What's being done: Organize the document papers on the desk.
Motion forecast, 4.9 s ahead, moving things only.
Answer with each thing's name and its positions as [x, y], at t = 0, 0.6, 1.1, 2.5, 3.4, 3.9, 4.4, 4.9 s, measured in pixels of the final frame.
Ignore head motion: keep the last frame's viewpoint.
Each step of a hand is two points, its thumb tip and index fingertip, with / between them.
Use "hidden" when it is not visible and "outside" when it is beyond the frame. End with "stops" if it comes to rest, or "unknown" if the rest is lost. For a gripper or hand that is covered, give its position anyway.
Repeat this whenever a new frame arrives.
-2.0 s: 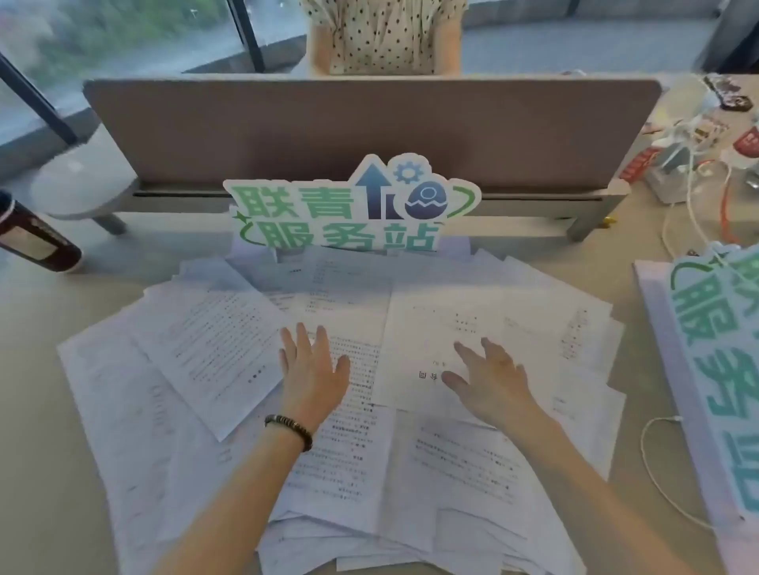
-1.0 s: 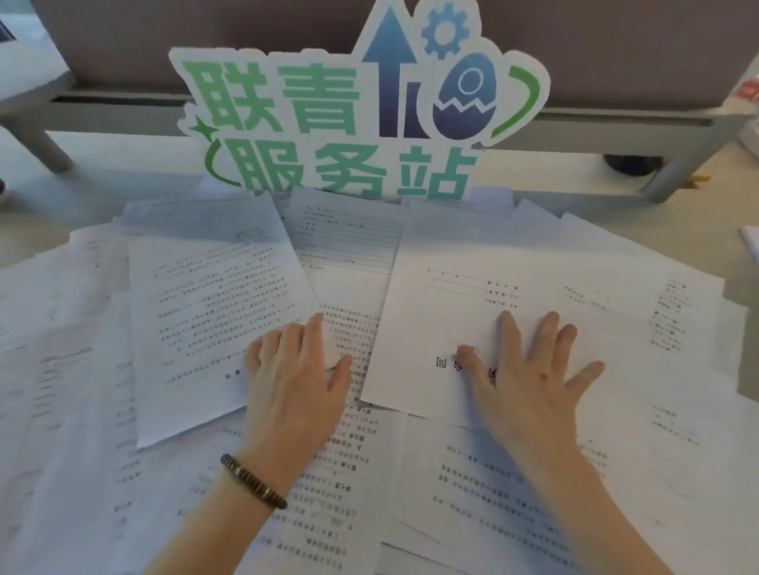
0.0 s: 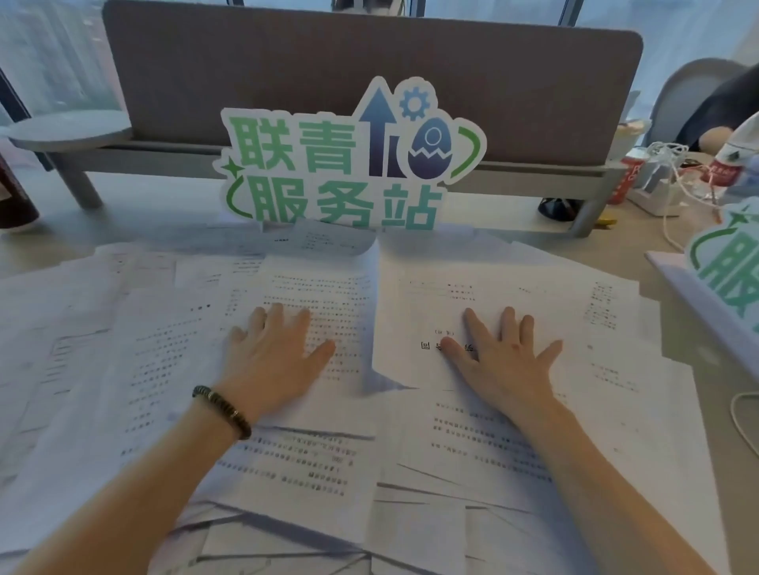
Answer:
stack of printed document papers: [314, 332] [321, 345] [332, 342] [283, 330] [309, 353] [291, 350] [273, 335] [315, 360]
contract cover sheet with pages: [457, 318] [457, 318] [457, 318] [461, 326] [447, 329] [436, 340] [443, 328] [430, 328]
left hand: [329, 339]/[306, 309] [331, 340]/[287, 306] [306, 336]/[268, 291] [221, 335]/[224, 307] [266, 347]/[215, 318] [245, 338]/[239, 335] [206, 322]/[221, 310] [254, 348]/[263, 329]
right hand: [447, 338]/[468, 311] [479, 336]/[523, 320] [481, 338]/[518, 327] [491, 342]/[533, 321] [459, 348]/[506, 326] [480, 348]/[501, 366] [507, 347]/[496, 337] [451, 360]/[440, 347]

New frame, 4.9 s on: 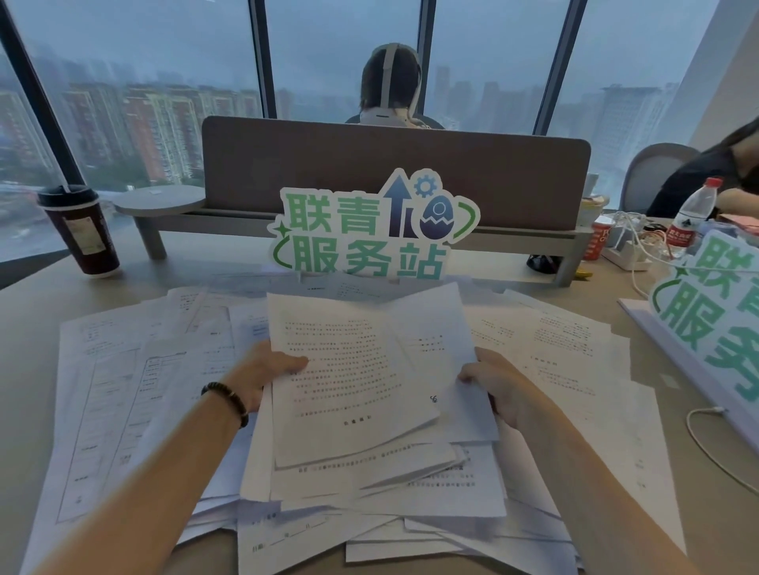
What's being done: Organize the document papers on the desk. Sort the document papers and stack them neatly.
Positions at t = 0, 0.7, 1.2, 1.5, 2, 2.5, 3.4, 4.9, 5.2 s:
stack of printed document papers: [350, 379] [389, 386] [385, 385] [380, 388] [377, 387] [362, 379] [388, 223] [381, 274] [379, 288]
left hand: [305, 366]/[311, 351] [319, 347]/[318, 355] [322, 365]/[331, 354] [316, 344]/[322, 351] [317, 343]/[321, 355] [321, 367]/[329, 358] [324, 259]/[328, 242] [335, 278]/[342, 281] [342, 314]/[345, 306]
right hand: [459, 377]/[450, 368] [441, 364]/[455, 354] [436, 361]/[458, 342] [430, 377]/[460, 344] [432, 371]/[438, 354] [404, 362]/[405, 344] [433, 278]/[459, 243] [437, 264]/[444, 255] [432, 298]/[434, 289]

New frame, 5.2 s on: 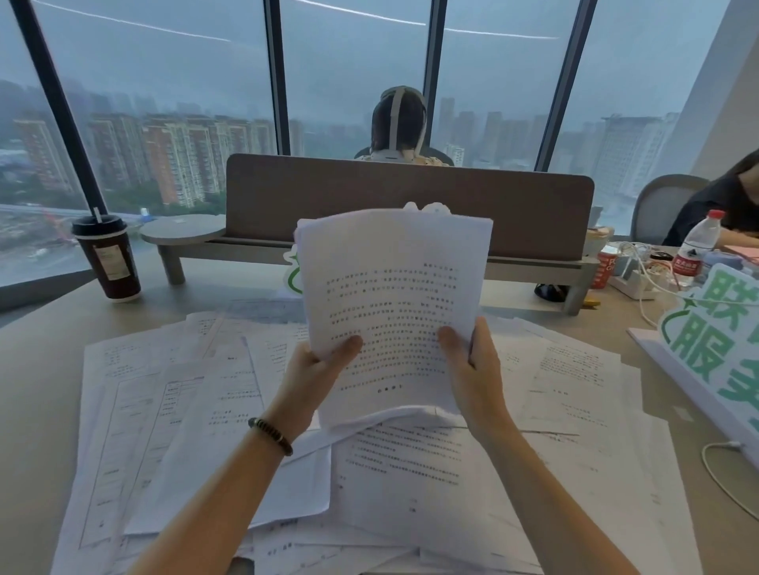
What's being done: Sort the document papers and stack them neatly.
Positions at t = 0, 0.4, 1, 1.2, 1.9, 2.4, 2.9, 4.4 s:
stack of printed document papers: [394, 318] [395, 335] [394, 403] [395, 404] [400, 382] [421, 407] [419, 405] [439, 393]
printed notice sheets: hidden [507, 364] [493, 369] [492, 373] [525, 390] [538, 415] [550, 420] hidden
left hand: [358, 343]/[361, 334] [358, 338]/[365, 339] [361, 389]/[364, 403] [361, 390]/[365, 402] [367, 373]/[372, 379] [392, 390]/[393, 401] [391, 389]/[391, 400] [400, 383]/[405, 371]
right hand: [444, 328]/[447, 319] [444, 343]/[442, 339] [498, 388]/[536, 381] [492, 387]/[537, 383] [571, 393]/[587, 413] [588, 439]/[616, 444] [592, 424]/[625, 420] [503, 396]/[502, 381]

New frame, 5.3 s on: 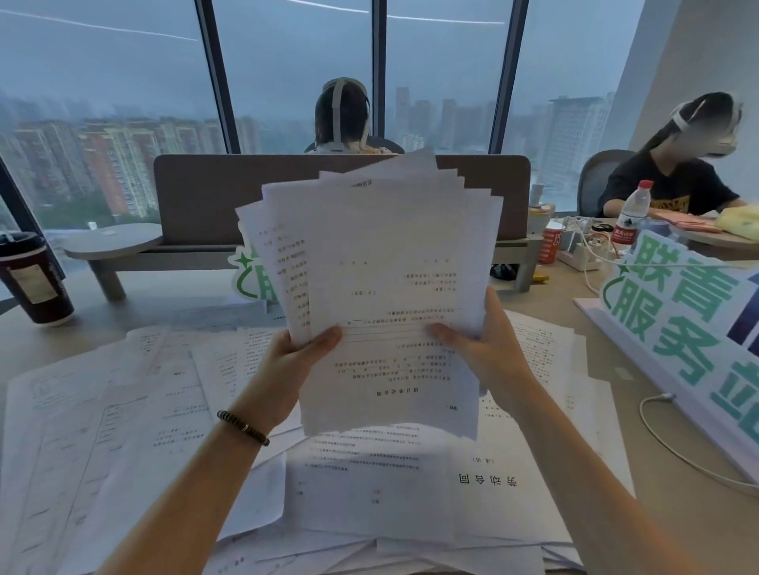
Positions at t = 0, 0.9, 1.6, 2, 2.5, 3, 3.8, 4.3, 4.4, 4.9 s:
stack of printed document papers: [385, 306] [386, 315] [377, 360] [371, 401] [372, 403] [373, 399] [374, 396] [377, 400] [372, 398] [371, 394]
contract papers with title page: [498, 456] [498, 456] [498, 456] [498, 456] [513, 442] [513, 435] [511, 414] [495, 360] [490, 349] [487, 310]
left hand: [344, 330]/[345, 322] [341, 323]/[351, 326] [341, 347]/[351, 352] [341, 386]/[342, 396] [342, 385]/[340, 397] [343, 385]/[343, 395] [343, 385]/[345, 391] [338, 375]/[346, 388] [338, 374]/[343, 390] [330, 374]/[336, 382]
right hand: [427, 323]/[450, 287] [436, 308]/[447, 290] [461, 338]/[459, 347] [482, 389]/[524, 380] [494, 394]/[525, 358] [511, 393]/[550, 365] [515, 381]/[519, 375] [483, 327]/[487, 324] [466, 312]/[476, 310] [451, 243]/[450, 246]

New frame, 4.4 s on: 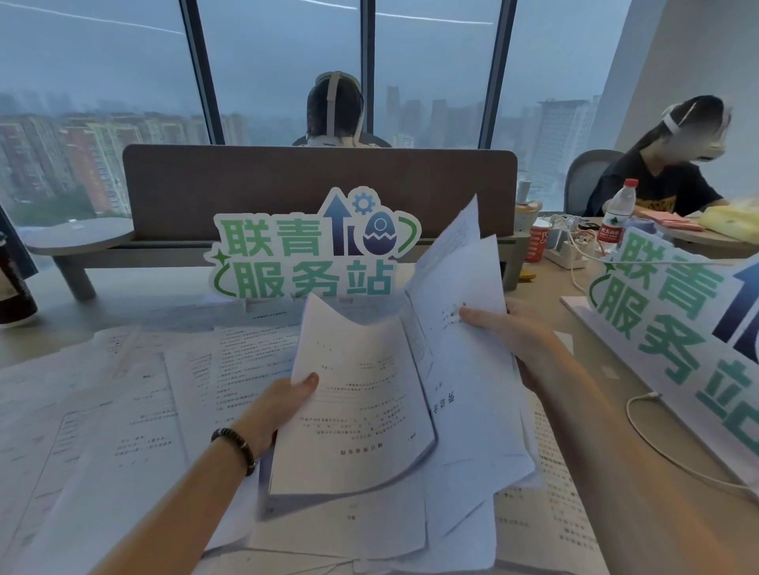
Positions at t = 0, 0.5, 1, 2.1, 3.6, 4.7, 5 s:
stack of printed document papers: [353, 401] [352, 396] [293, 388] [304, 390] [367, 421] [352, 275] [353, 277]
contract papers with title page: [468, 350] [468, 309] [410, 327] [433, 333] hidden hidden hidden
left hand: [318, 375]/[323, 392] [308, 376]/[315, 385] [301, 355]/[309, 370] [289, 364]/[300, 376] [327, 382]/[332, 386] [298, 272]/[300, 261] [301, 294]/[309, 286]
right hand: [449, 310]/[460, 308] [433, 238]/[433, 241] [444, 274]/[436, 289] [453, 335]/[448, 328] [406, 377]/[421, 360] [422, 279]/[423, 252] [418, 270]/[429, 255]

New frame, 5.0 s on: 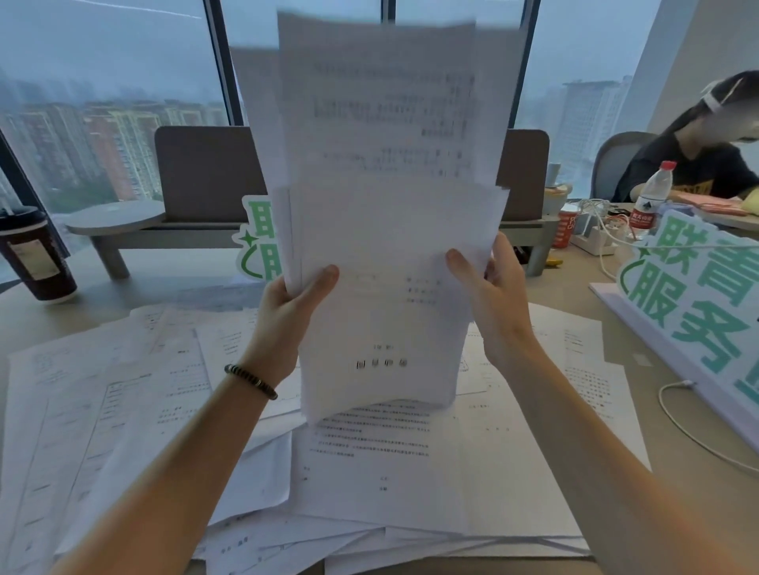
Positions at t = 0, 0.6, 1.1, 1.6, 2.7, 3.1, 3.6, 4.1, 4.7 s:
stack of printed document papers: [385, 255] [381, 298] [376, 305] [372, 388] [376, 389] [370, 385] [373, 384] [380, 385] [380, 389]
loose white form sheets: [510, 445] [510, 445] [510, 445] [510, 445] [520, 413] [522, 401] [524, 399] [527, 390] [530, 411]
left hand: [335, 270]/[341, 264] [345, 310]/[346, 298] [337, 296]/[339, 302] [337, 358]/[336, 373] [339, 358]/[340, 370] [334, 355]/[338, 368] [337, 353]/[344, 361] [344, 362]/[350, 363] [342, 363]/[349, 364]
right hand: [451, 248]/[462, 234] [445, 262]/[446, 249] [434, 312]/[427, 302] [467, 366]/[490, 357] [502, 359]/[512, 363] [517, 346]/[516, 357] [503, 335]/[509, 354] [498, 344]/[503, 339] [509, 373]/[535, 377]

